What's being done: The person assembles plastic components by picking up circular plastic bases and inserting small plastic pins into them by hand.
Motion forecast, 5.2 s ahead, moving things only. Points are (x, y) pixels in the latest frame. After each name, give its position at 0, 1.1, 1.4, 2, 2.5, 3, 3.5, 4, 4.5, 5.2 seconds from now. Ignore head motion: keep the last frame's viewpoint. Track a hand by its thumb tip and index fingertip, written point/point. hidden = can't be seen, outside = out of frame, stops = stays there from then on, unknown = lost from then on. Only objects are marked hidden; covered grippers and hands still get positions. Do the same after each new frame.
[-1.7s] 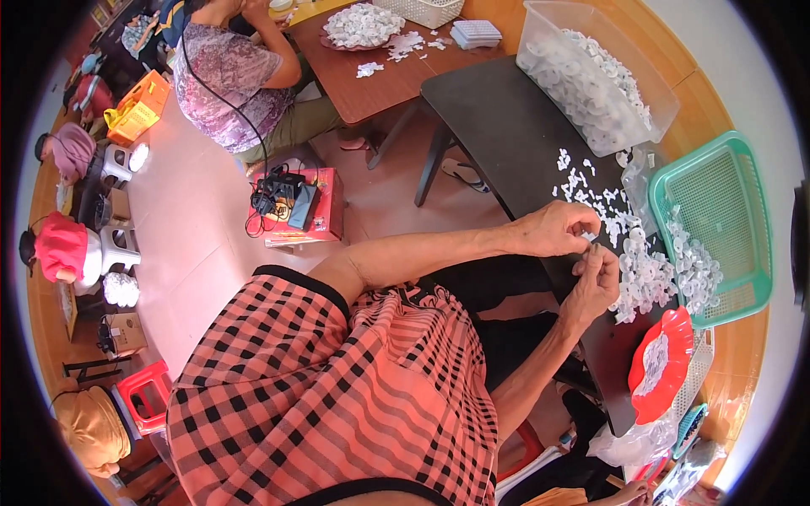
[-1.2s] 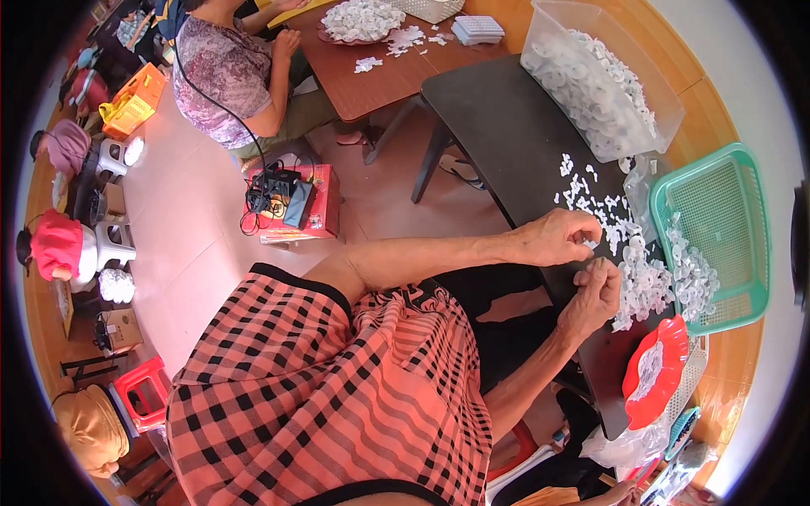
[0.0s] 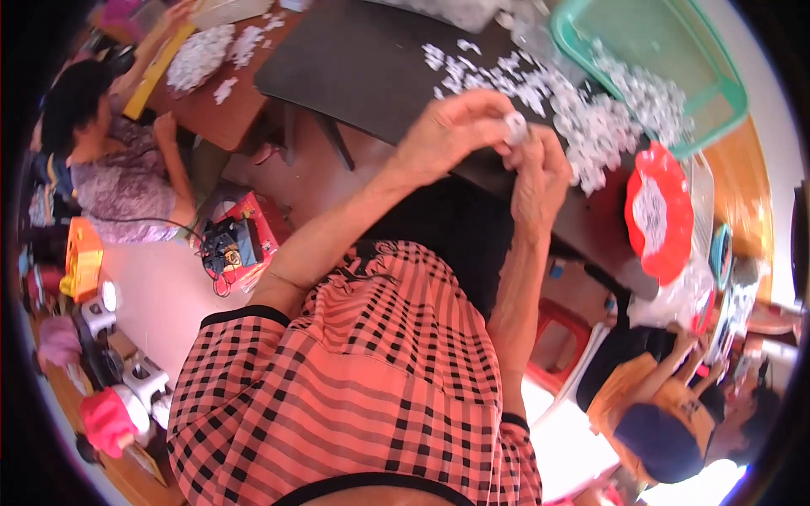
white round plastic base: (514, 128) (546, 180) (544, 176) (542, 164) (521, 125) hidden hidden hidden hidden hidden
white round plastic base: hidden hidden hidden hidden hidden (562, 91) (556, 90) (526, 71) (517, 95) (501, 133)
left hand: (505, 128)/(515, 123) (537, 190)/(543, 177) (534, 186)/(538, 172) (535, 172)/(540, 164) (515, 133)/(526, 115) outside (553, 88)/(570, 83) (537, 83)/(550, 79) (499, 138)/(523, 128) (484, 134)/(492, 125)
right hand: (528, 131)/(515, 137) (557, 188)/(547, 188) (553, 185)/(544, 181) (551, 173)/(542, 172) (540, 165)/(526, 171) (519, 161)/(511, 167) unknown

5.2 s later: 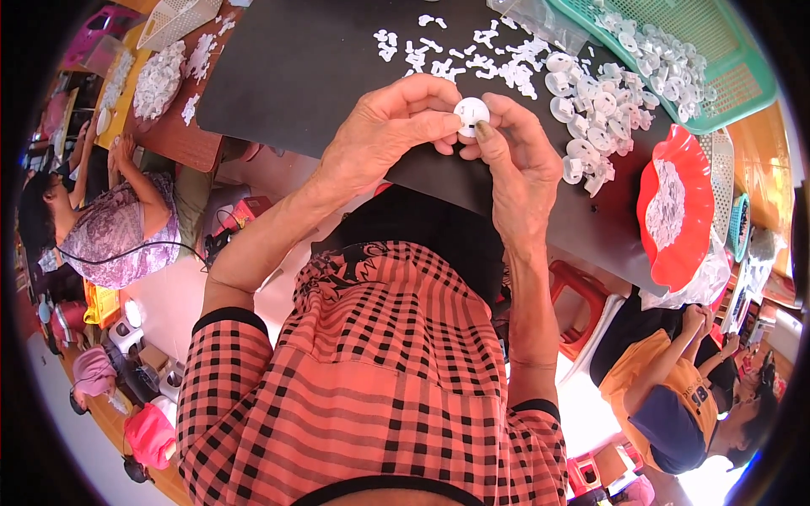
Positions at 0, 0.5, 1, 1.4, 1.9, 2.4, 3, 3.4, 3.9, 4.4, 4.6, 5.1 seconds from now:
white round plastic base: (471, 116) (421, 131) (406, 122) (405, 116) (414, 126) (423, 127) stops
small white plastic pin: hidden hidden (443, 111) (438, 131) (444, 177) (437, 130) (435, 127) (435, 124) (434, 123) (434, 122) (433, 122) hidden
left hand: (450, 121)/(462, 107) (408, 133)/(421, 115) (389, 120)/(403, 103) (384, 108)/(402, 101) (397, 119)/(411, 109) (419, 141)/(419, 114) (424, 148)/(423, 116) (420, 138)/(419, 112) (425, 142)/(422, 117) stops
right hand: (482, 127)/(483, 103) (475, 115)/(472, 108) (457, 132)/(457, 114) (443, 194)/(451, 143) (456, 180)/(459, 177) (445, 132)/(446, 130) (440, 132)/(445, 131) stops

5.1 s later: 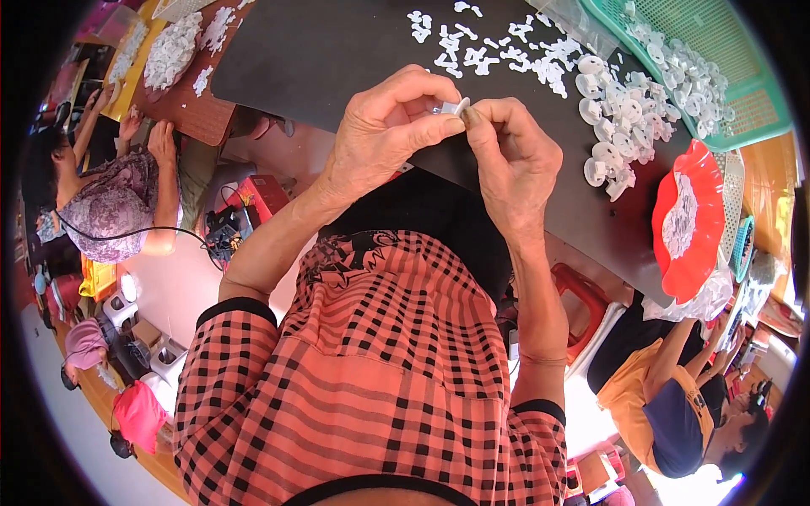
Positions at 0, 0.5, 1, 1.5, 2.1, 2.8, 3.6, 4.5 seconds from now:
white round plastic base: (457, 108) (452, 38) hidden hidden hidden hidden hidden hidden
white round plastic base: (591, 66) (591, 66) (591, 66) (591, 67) (534, 67) (440, 115) (411, 105) (461, 116)
small white plastic pin: hidden hidden hidden hidden hidden hidden (455, 109) (478, 131)
left hand: (455, 125)/(458, 104) (444, 41)/(449, 18) unknown
right hand: (470, 117)/(474, 122) (519, 141)/(513, 145) (500, 139)/(498, 148) (492, 142)/(493, 150) (551, 126)/(555, 114) (468, 107)/(459, 116) (463, 142)/(474, 104) (487, 145)/(492, 143)

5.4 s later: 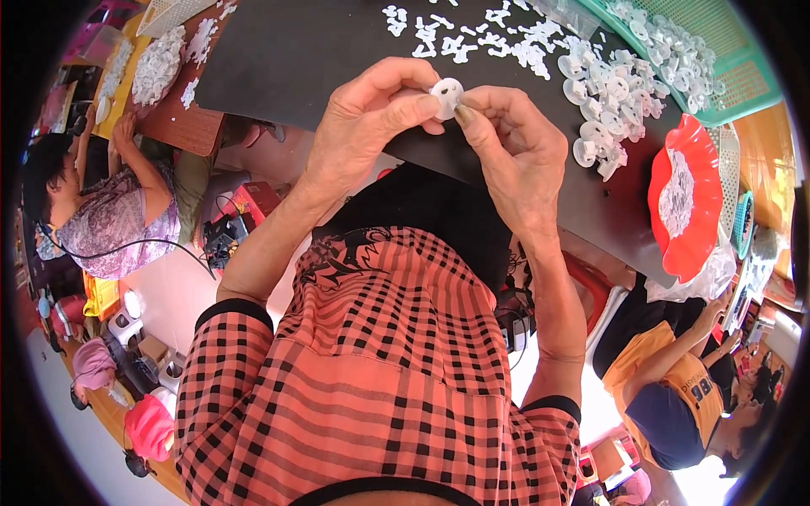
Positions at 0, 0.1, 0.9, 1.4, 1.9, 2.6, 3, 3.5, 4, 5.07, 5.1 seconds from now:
white round plastic base: (445, 99) (446, 97) (451, 95) (456, 102) (456, 103) (456, 105) (453, 106) (460, 104) (469, 100) (490, 103) (492, 100)
left hand: (433, 100)/(441, 84) (431, 98)/(440, 82) (426, 95)/(443, 73) (436, 108)/(447, 85) (438, 109)/(448, 85) (441, 113)/(448, 90) (441, 106)/(448, 90) (450, 110)/(456, 91) (461, 109)/(464, 91) (479, 98)/(484, 92) (481, 93)/(487, 87)
right hand: (464, 115)/(466, 109) (463, 117)/(464, 113) (477, 120)/(488, 119) (477, 118)/(486, 119) (476, 120)/(486, 121) (469, 120)/(475, 120) (472, 119)/(474, 123) (475, 116)/(476, 119) (479, 110)/(479, 119) (495, 110)/(496, 119) (497, 111)/(498, 120)

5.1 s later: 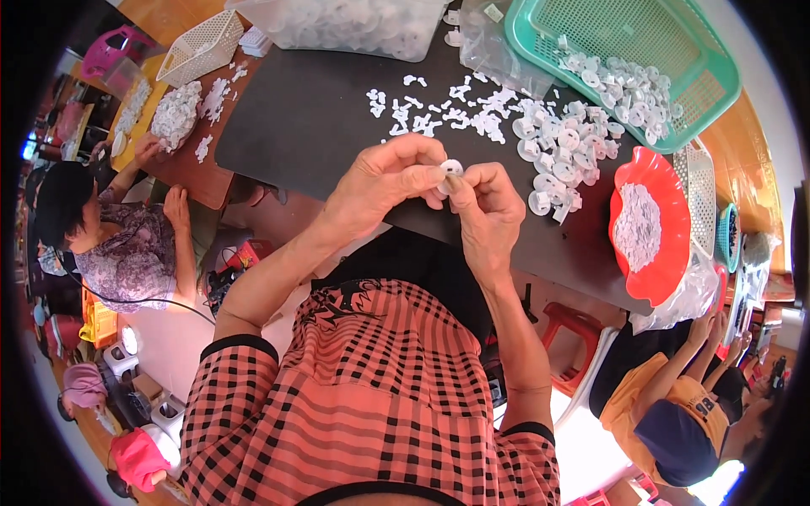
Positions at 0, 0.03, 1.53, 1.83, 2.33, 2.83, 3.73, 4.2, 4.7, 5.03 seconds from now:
white round plastic base: (529, 149) (529, 149) (469, 145) (446, 160) (412, 176) (382, 165) (454, 139) (426, 125) (428, 167) (425, 170)
small white plastic pin: hidden hidden hidden hidden hidden (443, 149) (449, 160) (453, 166) (440, 219) (435, 228)
left hand: (439, 171)/(445, 165) (440, 167)/(446, 161) (455, 130)/(464, 136) (425, 143)/(439, 145) (396, 171)/(407, 165) (364, 164)/(378, 156) (455, 150)/(454, 139) (405, 118)/(426, 117) (396, 157)/(431, 148) (392, 157)/(431, 149)
right hand: (455, 178)/(458, 186) (457, 180)/(460, 186) (474, 196)/(475, 188) (440, 177)/(463, 147) (422, 185)/(431, 159) (455, 164)/(453, 148) (468, 183)/(465, 164) (453, 212)/(463, 178) (442, 244)/(446, 225) (443, 243)/(443, 233)

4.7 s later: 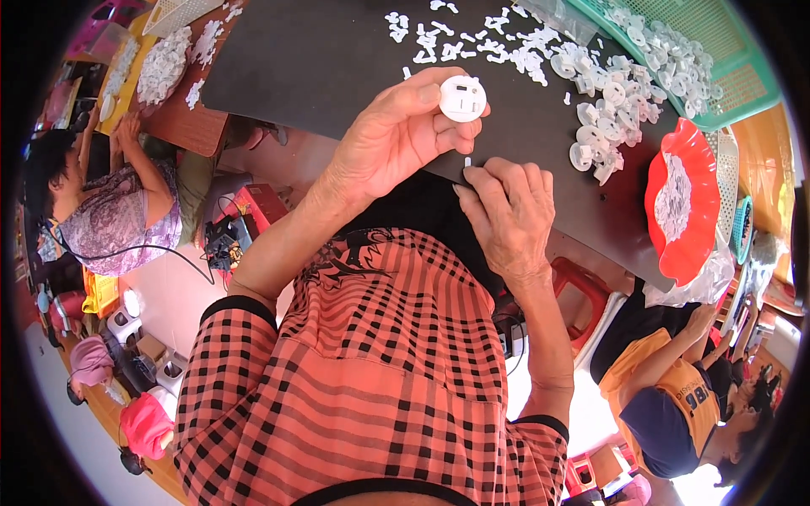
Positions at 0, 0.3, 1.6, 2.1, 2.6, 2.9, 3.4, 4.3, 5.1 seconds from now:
white round plastic base: (462, 99) (458, 102) (472, 109) (474, 109) (477, 108) (477, 109) (481, 109) hidden hidden
small white plastic pin: (467, 162) (462, 172) (482, 117) (482, 115) hidden hidden hidden hidden hidden
left hand: (424, 83)/(467, 76) (419, 83)/(467, 77) (446, 112)/(463, 89) (453, 117)/(464, 90) (461, 121)/(463, 91) (457, 113)/(466, 98) (466, 109)/(474, 98) unknown
right hand: (468, 191)/(475, 169) (469, 189)/(471, 178) (491, 120)/(497, 126) (495, 121)/(496, 121) (483, 122)/(494, 124) (492, 117)/(490, 122) (506, 113)/(499, 118) (503, 134)/(505, 138) (505, 136)/(510, 133)

